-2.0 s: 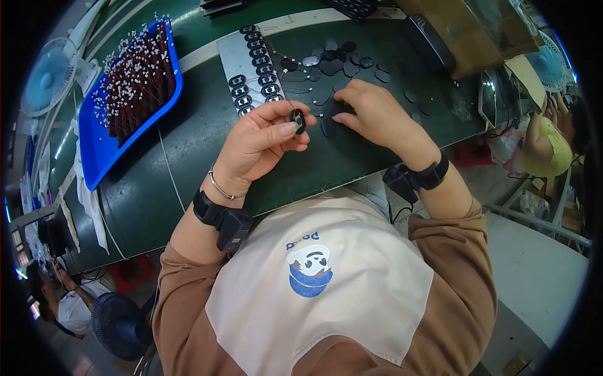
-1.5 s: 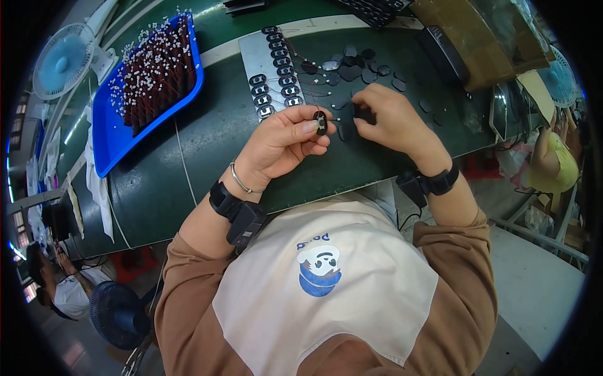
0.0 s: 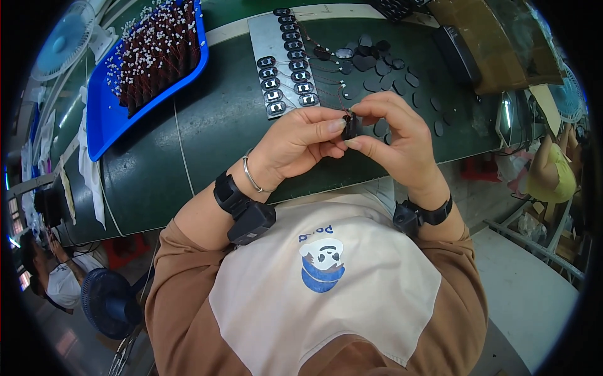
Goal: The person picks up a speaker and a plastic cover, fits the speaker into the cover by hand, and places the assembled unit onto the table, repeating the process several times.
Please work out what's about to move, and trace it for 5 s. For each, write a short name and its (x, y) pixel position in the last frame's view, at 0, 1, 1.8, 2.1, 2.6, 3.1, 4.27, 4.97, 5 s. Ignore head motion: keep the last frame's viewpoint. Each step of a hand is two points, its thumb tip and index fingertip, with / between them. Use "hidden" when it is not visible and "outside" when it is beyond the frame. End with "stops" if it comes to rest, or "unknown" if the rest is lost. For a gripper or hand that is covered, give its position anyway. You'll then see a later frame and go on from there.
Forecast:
small black oval wired speaker: (347, 126) (347, 130) (347, 126) (348, 127) (353, 135) (345, 149) hidden hidden hidden
black oval plastic cover: (353, 127) (351, 130) (349, 126) (350, 125) (355, 134) (346, 148) hidden hidden hidden
small black oval wired speaker: (267, 62) (267, 62) (267, 62) (267, 62) (267, 62) (267, 62) (262, 62) (266, 69) (278, 77)
left hand: (333, 120)/(349, 117) (339, 122)/(353, 120) (343, 129)/(351, 119) (340, 135)/(346, 119) (340, 143)/(340, 131) (330, 152)/(331, 141) (262, 67)/(268, 58) (268, 78)/(269, 65) (277, 84)/(279, 72)
right hand: (353, 142)/(357, 111) (352, 146)/(357, 116) (350, 139)/(354, 118) (352, 142)/(359, 119) (348, 140)/(359, 133) (348, 147)/(354, 139) (370, 149)/(372, 146) (374, 153)/(377, 145) (374, 154)/(379, 146)

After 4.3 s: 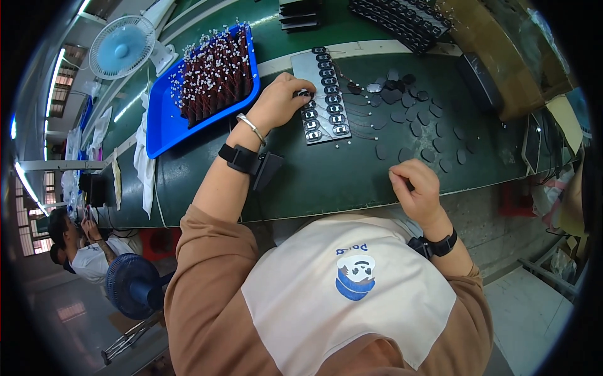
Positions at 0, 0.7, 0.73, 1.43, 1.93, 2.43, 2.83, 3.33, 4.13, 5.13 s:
small black oval wired speaker: (304, 94) (307, 101) (315, 108) (380, 177) (377, 182) (378, 181) (378, 180) (378, 179) (369, 178) (379, 158)
black oval plastic cover: (382, 150) (382, 150) (382, 150) (382, 150) (382, 150) (382, 150) (382, 150) (382, 150) (382, 150) (389, 161)
left hand: (306, 99)/(311, 91) (309, 109)/(310, 98) (316, 114)/(318, 104) (379, 175)/(386, 172) (378, 183)/(384, 179) (381, 185)/(386, 179) (380, 181)/(386, 176) (380, 178)/(386, 173) (362, 174)/(377, 170) (368, 152)/(385, 149)
right hand: (395, 175)/(396, 172) (397, 178)/(400, 171) (397, 179)/(401, 171) (390, 188)/(395, 179) (393, 189)/(394, 183) (396, 189)/(397, 183) (396, 189)/(394, 182) (393, 191)/(393, 181) (401, 178)/(407, 152) (388, 176)/(392, 149)

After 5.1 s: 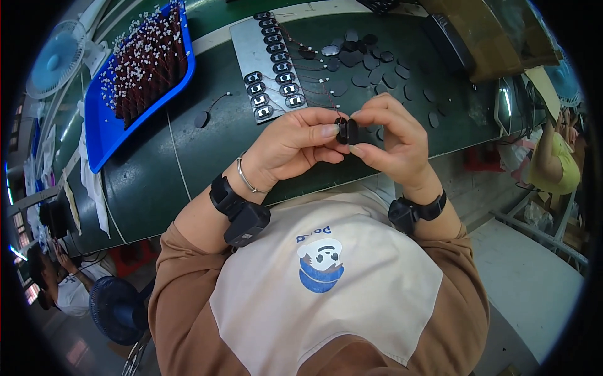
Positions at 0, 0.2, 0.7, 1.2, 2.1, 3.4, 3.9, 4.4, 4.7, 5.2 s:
small black oval wired speaker: (342, 131) (342, 131) (344, 132) (343, 132) (345, 129) (347, 136) (349, 150) (322, 175) (254, 159) (190, 125)
black oval plastic cover: (352, 132) (348, 131) (349, 131) (347, 132) (348, 128) (345, 134) (345, 146) (319, 170) (257, 152) (192, 121)
left hand: (328, 124)/(346, 119) (328, 123)/(347, 121) (334, 126)/(348, 122) (335, 126)/(349, 122) (340, 127)/(351, 124) (337, 143)/(336, 131) (338, 155)/(337, 145) (309, 172)/(308, 166) (251, 156)/(251, 151) (197, 118)/(197, 114)
right hand: (354, 149)/(356, 119) (350, 147)/(354, 119) (350, 148)/(355, 121) (350, 148)/(354, 121) (351, 142)/(356, 119) (344, 138)/(351, 138) (345, 148)/(356, 150) (318, 174)/(334, 167) (345, 158)/(351, 156) (363, 149)/(370, 150)

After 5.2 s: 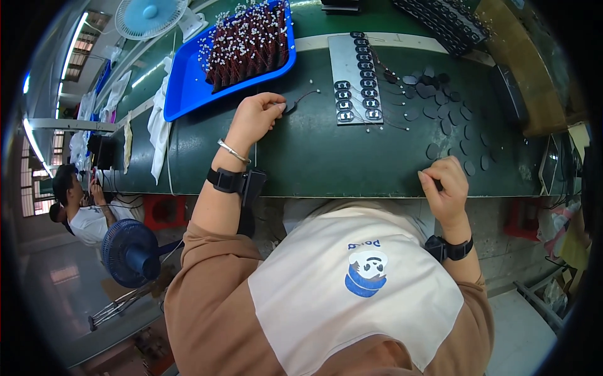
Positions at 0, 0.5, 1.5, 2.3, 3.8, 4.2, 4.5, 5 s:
small black oval wired speaker: (281, 107) hidden hidden hidden (306, 130) stops
black oval plastic cover: (281, 106) hidden hidden hidden (307, 129) stops
small black oval wired speaker: (342, 86) (342, 86) (341, 87) (394, 134) (408, 169) stops
left hand: (283, 106)/(284, 103) (327, 86)/(326, 80) (343, 97)/(341, 90) (388, 121)/(389, 122) (409, 178)/(417, 166) (409, 179)/(415, 168) stops

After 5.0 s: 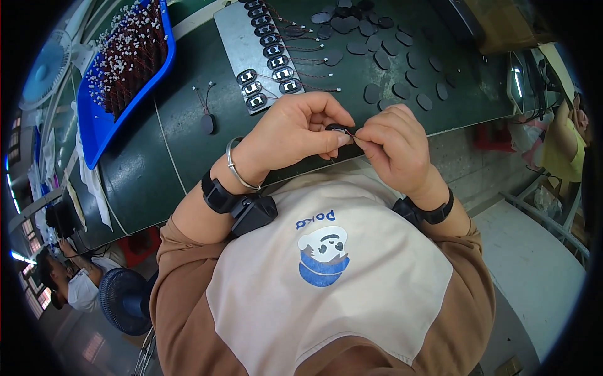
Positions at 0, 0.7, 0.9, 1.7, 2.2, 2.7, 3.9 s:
small black oval wired speaker: (340, 133) (338, 133) (340, 134) (339, 127) (348, 155) (335, 121) (344, 110)
black oval plastic cover: (371, 93) (371, 93) (371, 93) (371, 93) (371, 93) (371, 93) (348, 110)
left hand: (345, 139)/(350, 125) (344, 137)/(348, 125) (344, 136)/(349, 124) (342, 129)/(347, 117) (341, 150)/(342, 144) (329, 127)/(345, 111) (327, 95)/(340, 98)
right hand: (362, 139)/(365, 134) (359, 140)/(363, 133) (361, 140)/(363, 133) (365, 141)/(366, 128) (360, 162)/(362, 141) (383, 110)/(393, 84) (353, 127)/(354, 92)

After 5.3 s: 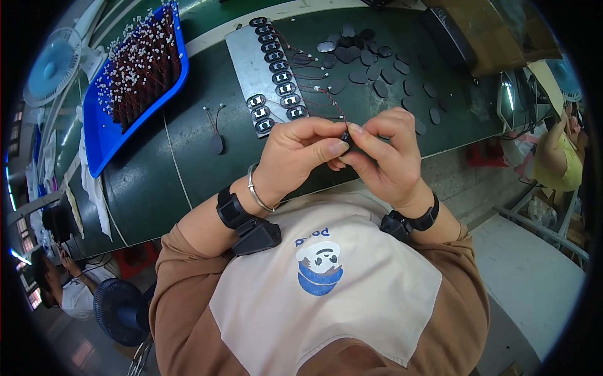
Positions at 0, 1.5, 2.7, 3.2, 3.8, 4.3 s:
small black oval wired speaker: (217, 145) (217, 145) (197, 133) hidden hidden (199, 134)
small black oval wired speaker: (217, 144) (217, 144) (196, 133) hidden hidden (196, 132)
black oval plastic cover: (217, 144) (217, 144) (196, 133) hidden hidden (196, 132)
small black oval wired speaker: (346, 138) (209, 144) (193, 133) hidden hidden (193, 130)
black oval plastic cover: (348, 138) (213, 141) (194, 132) hidden hidden (193, 130)
small black oval wired speaker: (256, 102) (256, 102) (256, 102) (256, 102) (241, 103) (330, 134)
left hand: (336, 143)/(345, 126) (223, 144)/(215, 132) (206, 135)/(198, 123) (237, 106)/(238, 91) (244, 112)/(251, 96) (330, 136)/(336, 124)
right hand: (345, 158)/(351, 130) (354, 144)/(354, 135) (361, 143)/(362, 140) (362, 144)/(364, 141) (364, 143)/(365, 140) (349, 144)/(354, 132)

